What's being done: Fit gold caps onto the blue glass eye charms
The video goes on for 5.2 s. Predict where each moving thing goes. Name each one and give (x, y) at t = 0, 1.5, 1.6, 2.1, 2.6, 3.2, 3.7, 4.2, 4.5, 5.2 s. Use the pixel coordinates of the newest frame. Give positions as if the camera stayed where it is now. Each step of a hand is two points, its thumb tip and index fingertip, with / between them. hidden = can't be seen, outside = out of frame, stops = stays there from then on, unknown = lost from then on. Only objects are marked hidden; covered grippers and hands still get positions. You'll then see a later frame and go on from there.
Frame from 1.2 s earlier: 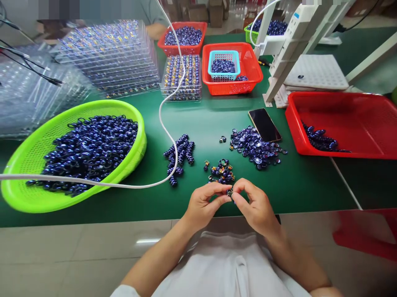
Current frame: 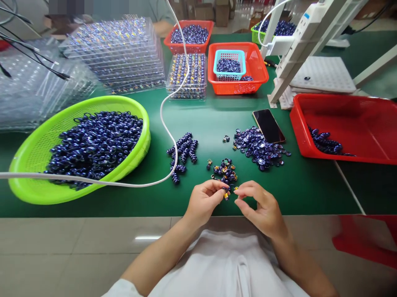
blue eye charm with gold cap: (227, 195) (231, 198) (232, 199) (237, 198) stops
left hand: (229, 191)/(229, 189) (234, 193)/(235, 192) (234, 193)/(235, 191) (236, 196)/(239, 190) (234, 197)/(241, 190) (233, 198)/(240, 191) (234, 200)/(243, 192) (235, 199)/(242, 192) (236, 199)/(244, 194) (238, 197)/(239, 194)
right hand: (239, 200)/(236, 195) (243, 206)/(230, 205) (241, 206)/(227, 208) (245, 200)/(240, 197) (244, 199)/(236, 193) (242, 198)/(236, 193) (243, 197)/(240, 194) (245, 198)/(241, 199) (246, 198)/(242, 200) (243, 195)/(240, 197)

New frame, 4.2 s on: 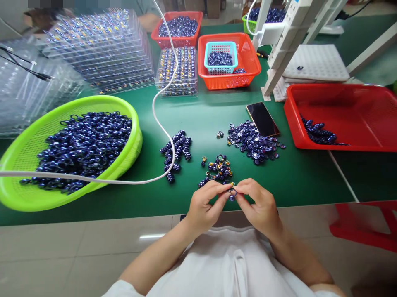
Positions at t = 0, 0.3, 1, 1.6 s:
right hand: (238, 193)/(234, 194) (240, 193)/(235, 195) (237, 190)/(234, 192) (250, 179)/(247, 179)

